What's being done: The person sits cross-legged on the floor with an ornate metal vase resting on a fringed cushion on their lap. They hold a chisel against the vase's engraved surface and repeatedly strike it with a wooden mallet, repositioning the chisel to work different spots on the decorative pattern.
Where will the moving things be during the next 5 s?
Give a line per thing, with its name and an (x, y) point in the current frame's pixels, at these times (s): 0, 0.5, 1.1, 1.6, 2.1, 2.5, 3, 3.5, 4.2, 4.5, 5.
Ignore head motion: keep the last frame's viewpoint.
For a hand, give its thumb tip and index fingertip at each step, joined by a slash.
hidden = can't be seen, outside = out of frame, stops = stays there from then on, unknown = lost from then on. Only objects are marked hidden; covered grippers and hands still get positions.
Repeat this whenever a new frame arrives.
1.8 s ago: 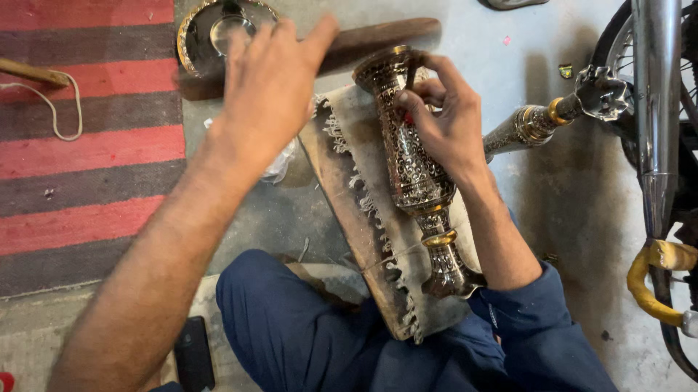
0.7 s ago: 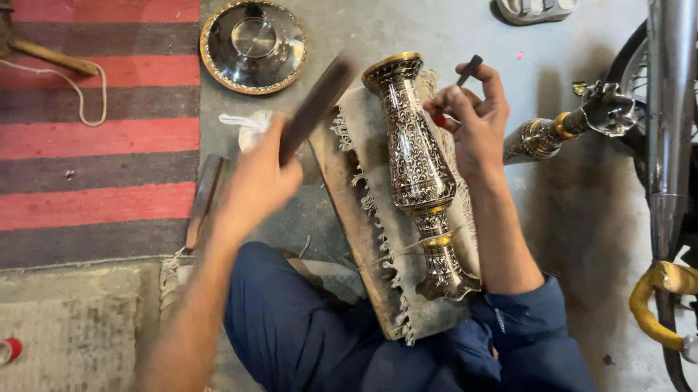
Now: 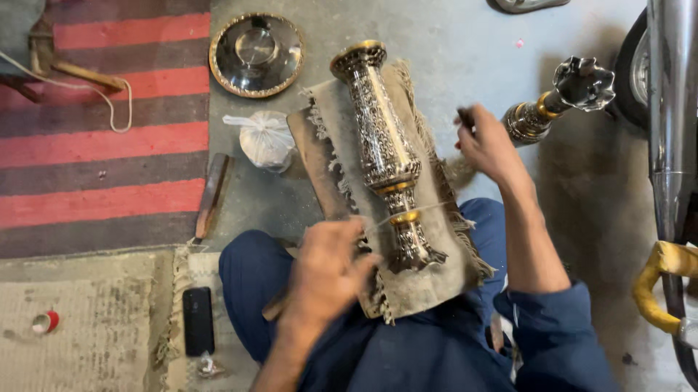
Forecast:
dark wooden mallet stick: (305, 272) (315, 269) (307, 268) (297, 203) (293, 168) (295, 165) (275, 182) (281, 154) (275, 167) (272, 149) (273, 141)
small metal chisel: (467, 120) (493, 182) (395, 141) (387, 154) (387, 151) (384, 153) (382, 154) (383, 153) (398, 131) (390, 128) (387, 130)
left hand: (373, 263)/(357, 227) (444, 263)/(449, 258) (320, 279)/(309, 257) (300, 224)/(285, 179) (276, 189)/(285, 138) (278, 190)/(282, 144) (274, 186)/(285, 140) (273, 179)/(273, 129) (266, 193)/(267, 141) (268, 181)/(269, 123) unknown
right hand: (451, 120)/(455, 108) (483, 181)/(488, 166) (391, 159)/(391, 134) (383, 163)/(390, 142) (378, 161)/(388, 139) (376, 164)/(384, 141) (379, 165)/(382, 140) (383, 163)/(382, 139) (391, 143)/(395, 113) (382, 144)/(387, 113) (379, 147)/(387, 114)

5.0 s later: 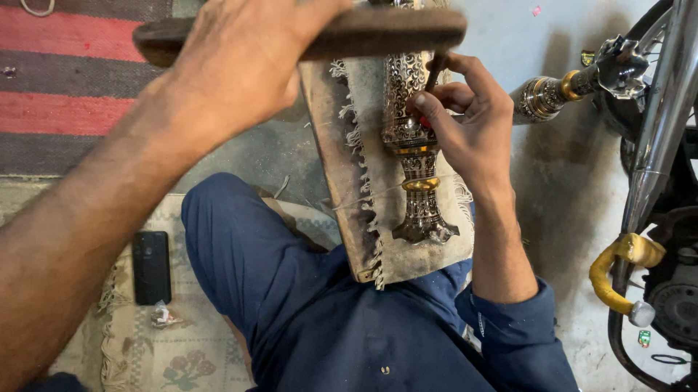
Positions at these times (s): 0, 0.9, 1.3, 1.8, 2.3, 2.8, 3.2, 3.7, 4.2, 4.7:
dark wooden mallet stick: (306, 63) (312, 43) (311, 33) (327, 10) (302, 74) (295, 165) (286, 78) (316, 85) (314, 73) (311, 69)
small metal chisel: (432, 78) (428, 78) (428, 76) (437, 75) (460, 60) (415, 82) (411, 81) stops
right hand: (419, 98)/(436, 58) (418, 99)/(430, 62) (421, 99)/(429, 57) (426, 94)/(436, 59) (442, 83)/(442, 53) (420, 102)/(406, 65) stops

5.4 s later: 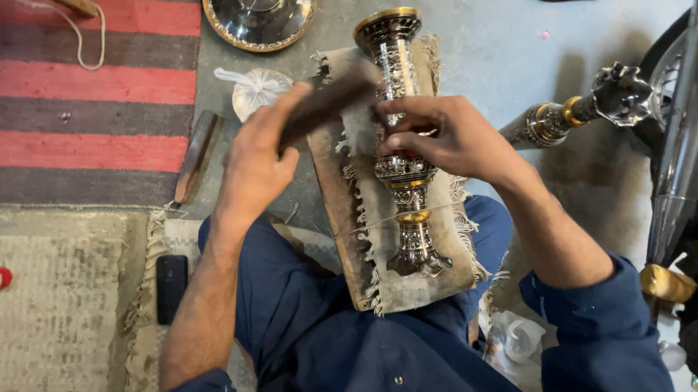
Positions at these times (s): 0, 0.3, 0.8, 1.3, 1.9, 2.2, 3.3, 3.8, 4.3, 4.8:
dark wooden mallet stick: (299, 120) (290, 146) (294, 189) (296, 164) (302, 153) (292, 169) (295, 134) (288, 118) (291, 121) (284, 114)
small metal chisel: (383, 123) (420, 102) (411, 135) (410, 134) (409, 134) (408, 140) (406, 134) (404, 122) (394, 121) (397, 120)
left hand: (295, 146)/(299, 92) (284, 173)/(284, 121) (328, 206)/(309, 167) (285, 191)/(284, 135) (282, 172)/(302, 110) (279, 174)/(299, 119) (281, 151)/(297, 92) (291, 150)/(286, 74) (280, 140)/(272, 79) (289, 140)/(283, 67)
right hand: (393, 142)/(379, 108) (414, 125)/(409, 96) (409, 150)/(411, 117) (408, 149)/(414, 117) (405, 151)/(411, 120) (404, 153)/(409, 120) (408, 152)/(406, 118) (404, 142)/(404, 108) (398, 142)/(394, 104) (399, 141)/(397, 103)

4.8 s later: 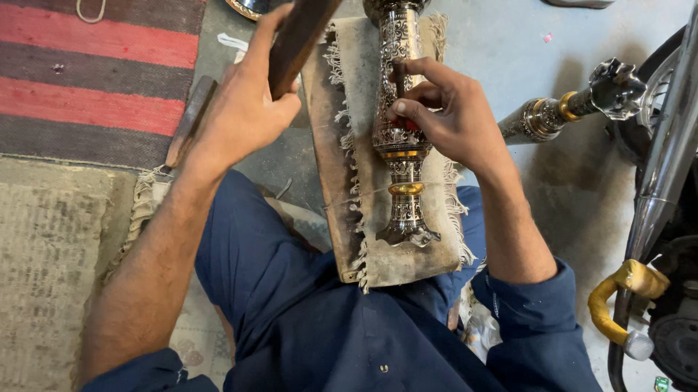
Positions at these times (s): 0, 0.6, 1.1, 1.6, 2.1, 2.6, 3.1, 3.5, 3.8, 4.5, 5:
dark wooden mallet stick: (289, 54) (294, 58) (278, 98) (302, 215) (299, 220) (299, 220) (290, 219) (293, 170) (274, 119) (291, 109) (268, 116)
small metal chisel: (399, 84) (399, 85) (486, 67) (485, 75) (489, 111) (491, 132) (422, 109) (412, 113) (412, 114) (410, 113) (405, 117)
left hand: (290, 92)/(291, 10) (286, 89)/(309, 11) (281, 134)/(274, 82) (312, 228)/(309, 184) (448, 240)/(454, 229) (428, 244)/(436, 230) (301, 231)/(294, 203) (292, 201)/(286, 148) (266, 137)/(282, 82) (264, 121)/(286, 74) (276, 118)/(288, 72)
right hand: (399, 105)/(401, 67) (395, 107)/(401, 73) (458, 89)/(463, 69) (455, 74)/(467, 57) (478, 112)/(488, 104) (474, 141)/(488, 124) (411, 123)/(422, 98) (407, 123)/(418, 104) (405, 121)/(420, 103) (396, 119)/(416, 98) (399, 121)/(413, 102)

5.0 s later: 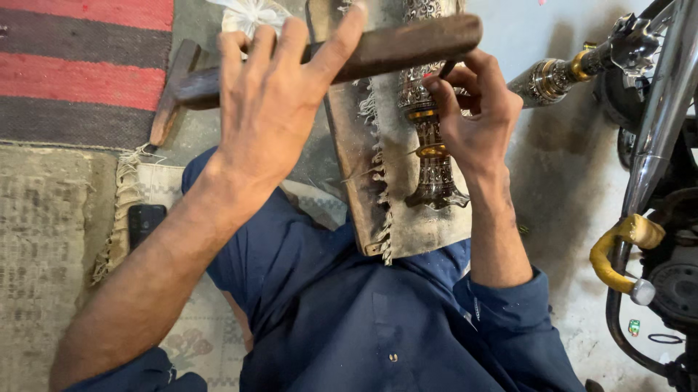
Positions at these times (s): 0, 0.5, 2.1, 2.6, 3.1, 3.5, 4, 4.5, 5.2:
dark wooden mallet stick: (327, 61) (341, 36) (375, 21) (337, 21) (374, 1) outside (379, 12) outside outside
small metal chisel: (445, 71) (448, 65) (465, 62) (458, 67) (461, 63) (464, 61) (474, 55) (473, 57) (465, 64)
left hand: (313, 72)/(351, 5) (303, 59)/outside (331, 40)/outside (318, 28)/outside (319, 10)/outside (336, 2)/outside (323, 59)/outside (347, 22)/outside (347, 18)/outside
right hand: (436, 76)/(456, 54) (439, 81)/(456, 50) (447, 73)/(474, 54) (446, 74)/(469, 54) (451, 74)/(470, 52) (453, 69)/(477, 45) (460, 68)/(485, 47) (454, 70)/(478, 51) (454, 72)/(478, 49)

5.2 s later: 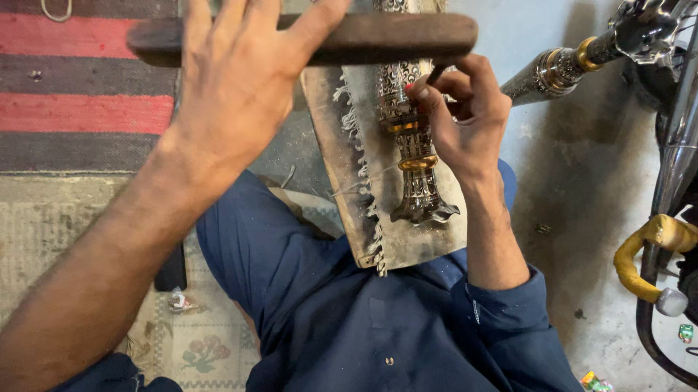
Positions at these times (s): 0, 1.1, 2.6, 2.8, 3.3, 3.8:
dark wooden mallet stick: (303, 39) outside (318, 24) (341, 23) (312, 18) outside
small metal chisel: (434, 76) (434, 60) (446, 73) stops
left hand: (290, 54)/outside (295, 23)/outside (291, 29)/outside (290, 31)/outside (305, 33)/outside (294, 26)/outside

